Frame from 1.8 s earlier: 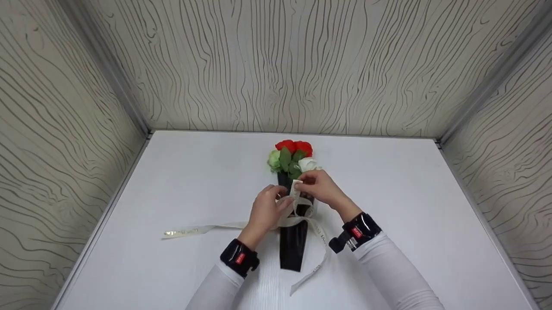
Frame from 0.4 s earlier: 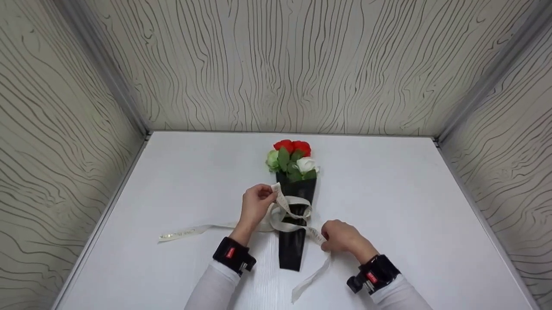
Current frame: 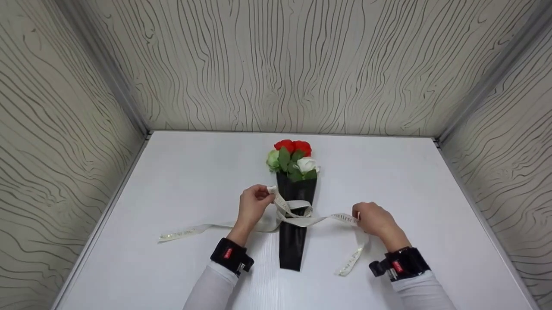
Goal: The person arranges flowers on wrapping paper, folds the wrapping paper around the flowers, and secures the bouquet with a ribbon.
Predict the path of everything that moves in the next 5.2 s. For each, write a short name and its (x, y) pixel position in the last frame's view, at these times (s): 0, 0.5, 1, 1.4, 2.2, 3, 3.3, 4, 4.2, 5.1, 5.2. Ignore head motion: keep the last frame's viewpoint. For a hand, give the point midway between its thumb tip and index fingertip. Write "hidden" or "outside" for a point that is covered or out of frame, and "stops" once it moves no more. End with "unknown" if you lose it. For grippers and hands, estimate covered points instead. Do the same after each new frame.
left hand: (280, 201) (279, 203) (279, 202) (279, 203) (279, 204) (279, 204) (281, 204) (292, 223) (295, 229) (296, 207) (297, 208)
right hand: (361, 229) (367, 215) (324, 230) (343, 230) (310, 229) (309, 221) (306, 214) (305, 210) stops

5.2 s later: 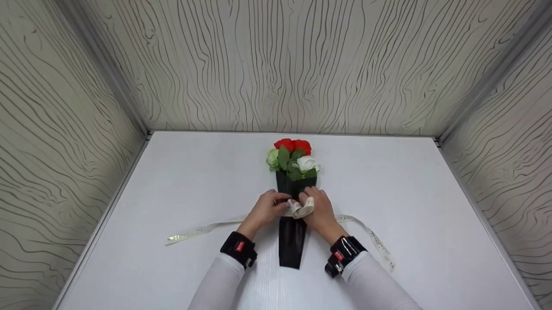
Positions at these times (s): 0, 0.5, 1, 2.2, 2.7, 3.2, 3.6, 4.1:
left hand: (297, 208) (294, 211) (293, 210) (272, 206) (260, 206) (256, 209) (253, 210) (257, 206)
right hand: (305, 209) (311, 211) (319, 206) (333, 197) (343, 198) (348, 202) (352, 205) (346, 199)

